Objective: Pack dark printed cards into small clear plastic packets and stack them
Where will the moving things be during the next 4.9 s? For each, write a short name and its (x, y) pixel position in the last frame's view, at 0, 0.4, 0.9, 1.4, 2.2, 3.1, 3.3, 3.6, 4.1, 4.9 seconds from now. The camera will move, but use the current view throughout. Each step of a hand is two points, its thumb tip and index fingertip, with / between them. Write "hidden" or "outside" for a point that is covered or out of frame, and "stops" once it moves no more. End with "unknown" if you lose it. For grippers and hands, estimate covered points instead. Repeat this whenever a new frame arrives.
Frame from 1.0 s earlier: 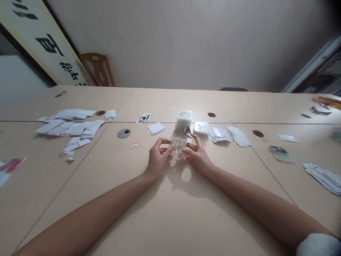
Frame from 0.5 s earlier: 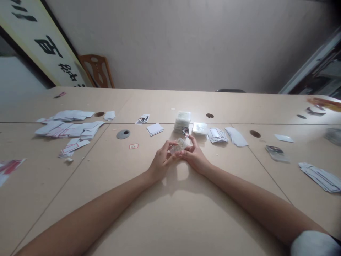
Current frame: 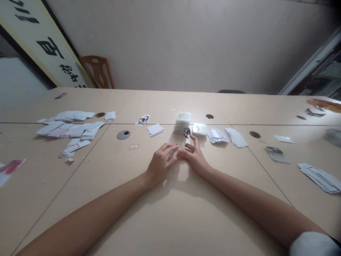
small clear plastic case: (180, 149) (180, 151) (181, 149) (181, 148) (181, 148) (177, 150) (177, 152) (180, 156) stops
dark printed card: (187, 132) (186, 135) (186, 135) (191, 131) (190, 130) (191, 148) (188, 149) (186, 151) (185, 153) (184, 153)
left hand: (176, 154)/(180, 147) (175, 157)/(179, 153) (174, 156)/(178, 153) (168, 143)/(169, 141) (176, 152)/(176, 142) (176, 149)/(173, 141) (178, 150)/(175, 145) (179, 151)/(176, 147) (180, 150)/(178, 150) (181, 150)/(178, 150)
right hand: (180, 149)/(187, 136) (178, 151)/(186, 138) (178, 152)/(186, 137) (188, 141)/(192, 134) (181, 149)/(189, 133) (191, 144)/(192, 147) (187, 147)/(189, 151) (184, 148)/(188, 153) (183, 151)/(189, 155) (182, 151)/(187, 155)

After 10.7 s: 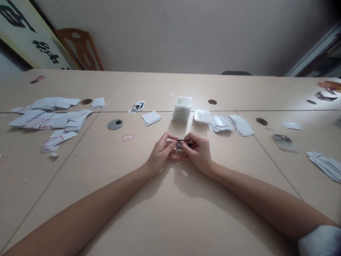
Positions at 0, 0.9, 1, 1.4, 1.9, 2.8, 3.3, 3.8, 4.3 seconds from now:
small clear plastic case: (180, 149) (178, 148) (179, 148) (179, 149) (179, 149) (179, 144) (179, 144) (177, 144) (174, 143)
dark printed card: (183, 144) (182, 143) (182, 143) (182, 143) (180, 143) (179, 139) (179, 139) (176, 140) (174, 140)
left hand: (180, 141)/(176, 142) (178, 140)/(174, 142) (178, 140)/(174, 142) (178, 140)/(174, 142) (177, 139)/(173, 141) (175, 136)/(170, 138) stops
right hand: (182, 142)/(186, 147) (181, 142)/(184, 147) (181, 142)/(185, 147) (182, 141)/(185, 146) (182, 140)/(185, 144) (187, 133)/(192, 139) (184, 137)/(188, 141) (184, 143)/(183, 147) (180, 146)/(178, 148)

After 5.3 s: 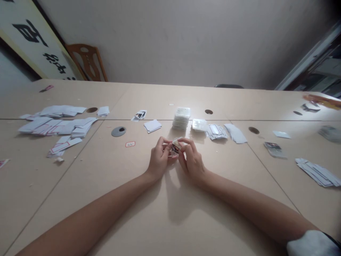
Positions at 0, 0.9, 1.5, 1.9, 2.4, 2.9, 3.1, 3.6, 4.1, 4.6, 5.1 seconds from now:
dark printed card: (175, 147) (179, 144) (180, 144) (180, 144) (180, 145) (179, 145) (178, 145) (178, 147) (179, 147) (177, 141) (178, 139)
left hand: (174, 144)/(171, 146) (174, 142)/(170, 144) (175, 143)/(171, 145) (175, 143)/(171, 146) (175, 144)/(172, 146) (175, 144)/(172, 146) (173, 142)/(170, 144) (177, 145)/(169, 145) (175, 143)/(170, 145) (175, 144)/(168, 138) (177, 145)/(169, 136)
right hand: (181, 152)/(179, 153) (186, 142)/(186, 144) (186, 140)/(188, 145) (185, 141)/(188, 146) (186, 141)/(188, 147) (184, 141)/(190, 147) (183, 142)/(190, 145) (181, 145)/(184, 145) (184, 141)/(184, 145) (184, 142)/(184, 137) (173, 154)/(180, 133)

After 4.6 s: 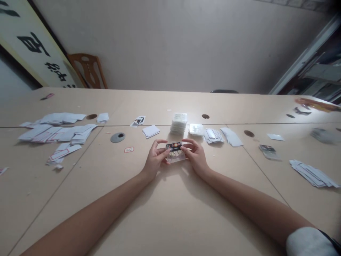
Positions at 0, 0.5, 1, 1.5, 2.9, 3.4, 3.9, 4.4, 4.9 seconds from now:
small clear plastic case: (175, 153) (177, 150) (245, 142) (269, 150) stops
dark printed card: (174, 146) (175, 144) (243, 138) (268, 147) stops
small clear plastic case: (180, 117) (180, 117) (180, 117) (180, 117) (178, 119) (169, 144) (171, 164) stops
dark printed card with white backing: (151, 131) (151, 131) (151, 131) (151, 131) (151, 131) (154, 131) (172, 148) (172, 151) (175, 154)
left hand: (172, 148)/(167, 143) (175, 150)/(168, 141) (177, 153)/(173, 146) (178, 154)/(175, 149) (146, 136)/(149, 133) (156, 135)/(149, 137) (169, 147)/(170, 142) (170, 151)/(173, 147) (174, 155)/(177, 154)
right hand: (181, 147)/(181, 142) (171, 159)/(178, 138) (237, 147)/(254, 138) (260, 148)/(280, 147) (185, 121)/(182, 120) (177, 147)/(175, 148) (183, 153)/(185, 156) (179, 154)/(178, 153) (178, 156)/(178, 156)

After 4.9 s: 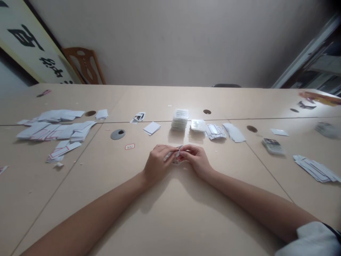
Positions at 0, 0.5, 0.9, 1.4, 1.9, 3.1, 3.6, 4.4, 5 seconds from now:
dark printed card with white backing: (176, 151) (175, 154) (171, 152) (172, 151) (174, 151) (178, 147) (178, 147) (176, 149) (175, 144)
left hand: (176, 152)/(178, 151) (175, 153)/(176, 155) (172, 152)/(173, 154) (177, 152)/(173, 151) (173, 149)/(172, 150) (160, 148)/(171, 144) (158, 148)/(170, 145) (165, 148)/(170, 143) (159, 143)/(162, 137)
right hand: (180, 153)/(180, 152) (179, 154)/(179, 155) (179, 154)/(180, 155) (179, 153)/(181, 154) (180, 153)/(182, 154) (188, 148)/(191, 149) (188, 147)/(190, 149) (186, 147)/(186, 150) (190, 141)/(191, 144)

